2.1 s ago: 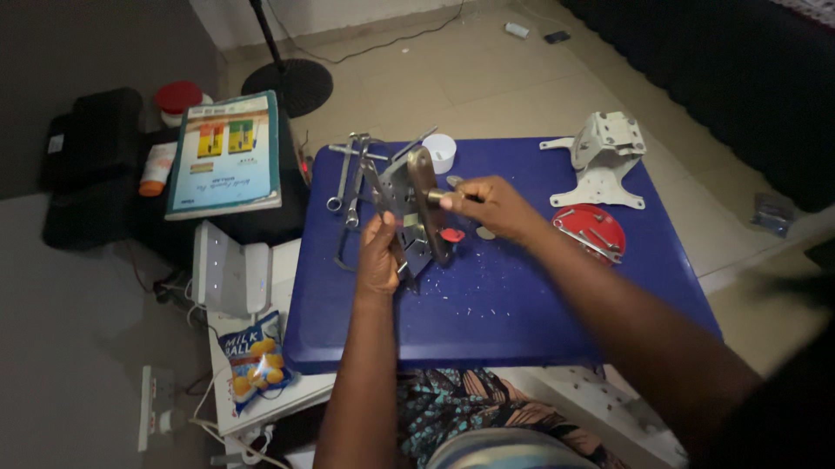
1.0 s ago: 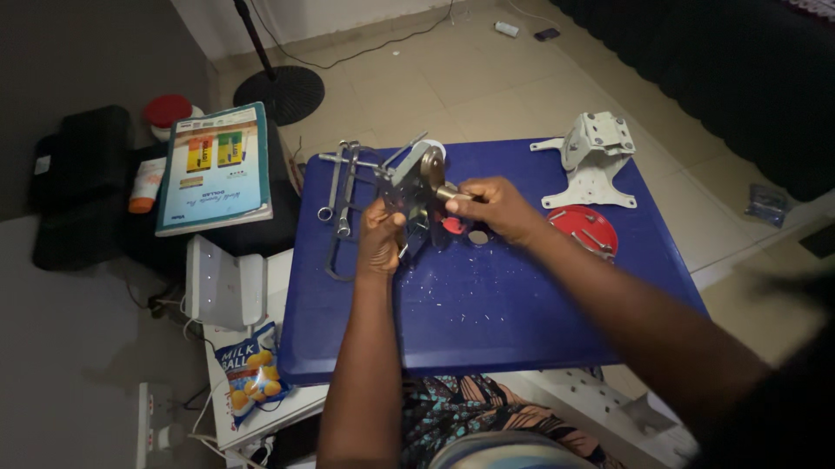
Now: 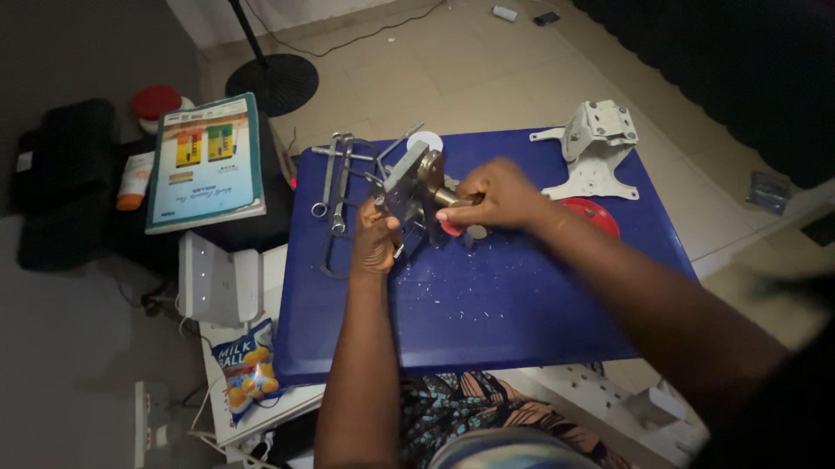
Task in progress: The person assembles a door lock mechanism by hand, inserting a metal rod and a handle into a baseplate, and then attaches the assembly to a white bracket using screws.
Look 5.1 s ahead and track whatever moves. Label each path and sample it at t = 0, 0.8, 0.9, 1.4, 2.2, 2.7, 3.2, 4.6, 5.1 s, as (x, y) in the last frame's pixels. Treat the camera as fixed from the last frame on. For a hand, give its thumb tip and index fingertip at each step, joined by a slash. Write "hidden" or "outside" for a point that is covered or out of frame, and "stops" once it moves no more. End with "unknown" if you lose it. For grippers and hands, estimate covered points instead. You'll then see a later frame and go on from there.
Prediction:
silver mortise lock body: (406, 201) (403, 200) (403, 201) (397, 206) (398, 208) (399, 210) (396, 210) (378, 208) (382, 212)
brass door handle with backplate: (433, 190) (430, 191) (432, 192) (426, 192) (425, 193) (428, 196) (423, 195) (401, 177) (409, 194)
red and blue keys: (450, 227) (449, 225) (450, 228) (449, 230) (449, 229) (449, 232) (444, 228) (429, 215) (430, 224)
left hand: (396, 222)/(398, 193) (390, 219)/(396, 190) (393, 216)/(397, 189) (385, 215)/(398, 191) (383, 214)/(396, 194) (382, 211)/(399, 193) (379, 210)/(393, 192) (351, 200)/(371, 179) (354, 200)/(380, 185)
right hand: (446, 221)/(469, 216) (440, 217)/(468, 210) (450, 230)/(486, 198) (428, 213)/(465, 221) (425, 207)/(464, 212) (428, 221)/(473, 208) (420, 201)/(448, 219) (419, 237)/(440, 203) (407, 191)/(443, 184)

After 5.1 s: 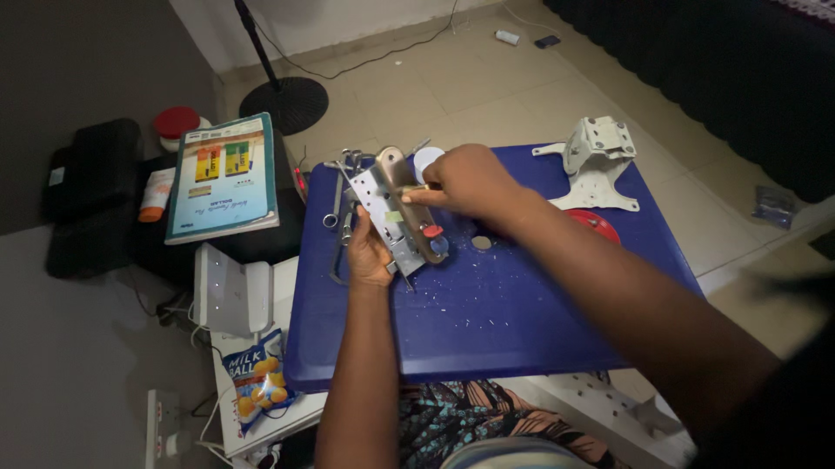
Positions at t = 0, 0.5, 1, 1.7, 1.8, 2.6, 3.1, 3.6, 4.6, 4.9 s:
silver mortise lock body: (386, 221) (388, 222) (390, 223) (398, 223) (397, 224) (400, 222) (397, 217) stops
brass door handle with backplate: (411, 203) (410, 203) (413, 203) (419, 204) (418, 203) (420, 201) (413, 186) (421, 187) (421, 187) (418, 193)
red and blue keys: (433, 233) (434, 231) (437, 234) (445, 233) (443, 233) (443, 227) (444, 216) (451, 219) (452, 218) (443, 213)
left hand: (359, 211)/(384, 196) (386, 211)/(387, 195) (388, 215)/(388, 199) (398, 213)/(400, 197) (397, 213)/(399, 195) (400, 210)/(403, 194) (398, 204)/(395, 192) (402, 205)/(404, 196) (392, 199)/(400, 192) (387, 201)/(393, 192)
right hand: (409, 201)/(444, 193) (402, 186)/(433, 209) (404, 198)/(436, 193) (414, 198)/(445, 190) (411, 195)/(443, 189) (433, 159)/(462, 145) (418, 224)/(434, 198) (425, 225)/(439, 202) (420, 228)/(436, 203) (439, 220)/(445, 210)

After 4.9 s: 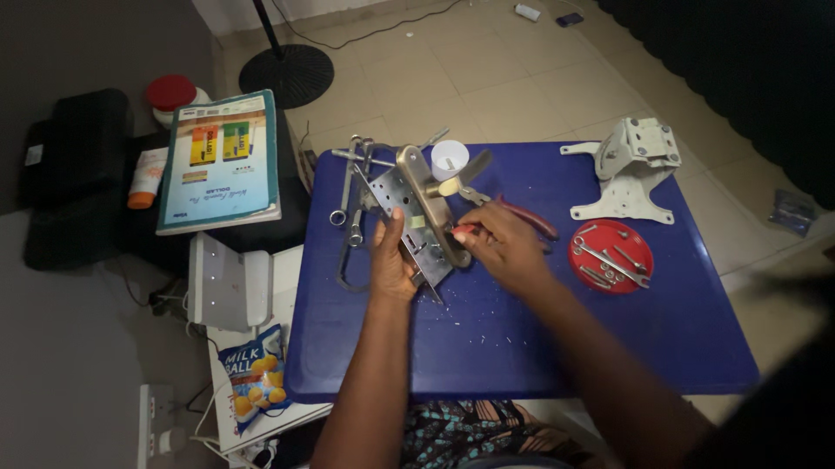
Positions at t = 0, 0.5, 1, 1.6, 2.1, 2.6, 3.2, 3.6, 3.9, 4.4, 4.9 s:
silver mortise lock body: (412, 227) (412, 227) (410, 226) (388, 227) (391, 226) (396, 223) (403, 227) (388, 218) (350, 217) (334, 220) (349, 213)
brass door handle with backplate: (433, 203) (432, 202) (431, 204) (411, 195) (413, 198) (418, 200) (437, 214) (478, 210) (478, 214) (389, 183) (374, 176)
red and blue keys: (463, 232) (464, 234) (468, 233) (536, 194) (523, 173) stops
square metal spindle rod: hidden hidden hidden hidden hidden hidden hidden (380, 191) (330, 195) (310, 199) (330, 188)
left hand: (399, 212)/(405, 200) (406, 214)/(404, 197) (408, 216)/(404, 195) (386, 211)/(380, 195) (380, 214)/(380, 196) (385, 214)/(389, 197) (395, 215)/(397, 199) (355, 213)/(376, 189) (299, 230)/(327, 180) (283, 242)/(305, 182) (299, 228)/(331, 180)
right hand: (458, 239)/(464, 226) (468, 233)/(474, 223) (470, 229)/(478, 226) (535, 205)/(541, 182) (529, 186)/(528, 170) (539, 170)/(546, 148) (448, 213)/(458, 196) (505, 195)/(512, 194) (502, 202)/(505, 198) (405, 192)/(402, 181) (390, 193)/(386, 182)

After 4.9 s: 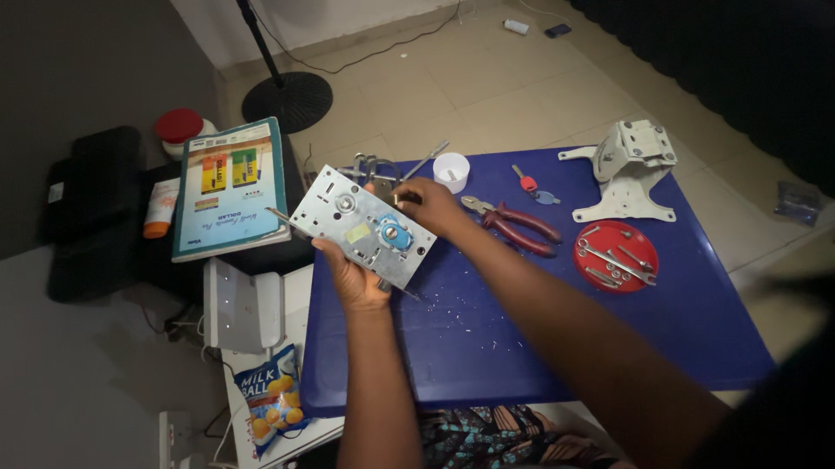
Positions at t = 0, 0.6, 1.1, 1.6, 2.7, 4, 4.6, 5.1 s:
silver mortise lock body: (363, 228) (402, 229) (460, 250) (433, 242) (397, 265) (388, 261) stops
square metal spindle rod: (344, 205) (397, 203) (472, 224) (537, 203) (497, 245) (490, 233) (471, 214) (461, 207)
left hand: (316, 244)/(344, 197) (368, 235)/(387, 203) (432, 241)/(447, 221) (388, 227)/(420, 202) (386, 237)/(377, 230) (488, 241)/(471, 219) (482, 254)/(470, 265) (476, 252)/(460, 265)
right hand: (400, 208)/(396, 196) (422, 215)/(420, 193) (476, 232)/(482, 219) (564, 195)/(550, 202) (527, 231)/(520, 235) (512, 240)/(511, 232) (481, 223)/(488, 224) (463, 211)/(474, 210)

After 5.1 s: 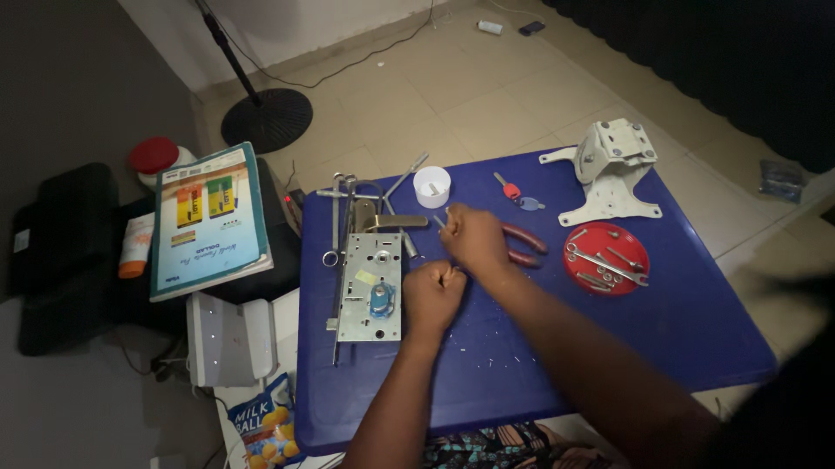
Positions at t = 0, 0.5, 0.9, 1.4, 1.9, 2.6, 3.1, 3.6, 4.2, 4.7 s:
white metal bracket: (611, 171) (611, 171) (611, 171) (611, 171) (611, 171) (604, 169) (599, 168) (600, 146) (520, 178) (482, 216)
left hand: (459, 271)/(444, 286) (459, 270)/(446, 285) (458, 270)/(446, 285) (463, 267)/(448, 284) (468, 261)/(459, 271) (467, 263)/(459, 272) (466, 261)/(460, 270) (468, 264)/(462, 271) (474, 250)/(466, 241) (488, 257)/(458, 210)
right hand: (443, 228)/(454, 227) (454, 251)/(437, 245) (446, 256)/(442, 245) (444, 238)/(444, 229) (472, 206)/(473, 204) (579, 161)/(659, 120) (584, 165)/(649, 123) (603, 142)/(654, 110) (577, 147)/(542, 137) (529, 179)/(487, 173)

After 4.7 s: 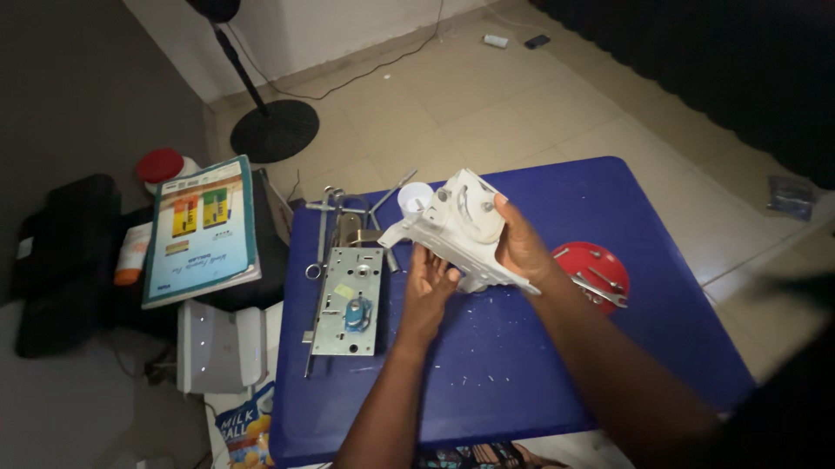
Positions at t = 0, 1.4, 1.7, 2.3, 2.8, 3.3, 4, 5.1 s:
white metal bracket: (459, 232) (420, 265) (418, 269) (415, 259) (428, 257) (435, 261) (424, 255) (425, 252)
small silver wrench: (602, 278) (602, 278) (602, 278) (602, 278) hidden hidden hidden (577, 267)
left hand: (457, 274)/(434, 226) (420, 289)/(403, 219) (401, 291)/(407, 220) (374, 270)/(399, 234) (375, 256)/(442, 217) (385, 258)/(441, 218) (376, 256)/(419, 216) (379, 252)/(420, 214)
right hand: (499, 197)/(462, 190) (484, 298)/(446, 217) (484, 292)/(447, 225) (582, 198)/(577, 163) (579, 252)/(575, 228) (595, 276)/(591, 258) (583, 277)/(567, 269) (579, 273)/(576, 263)

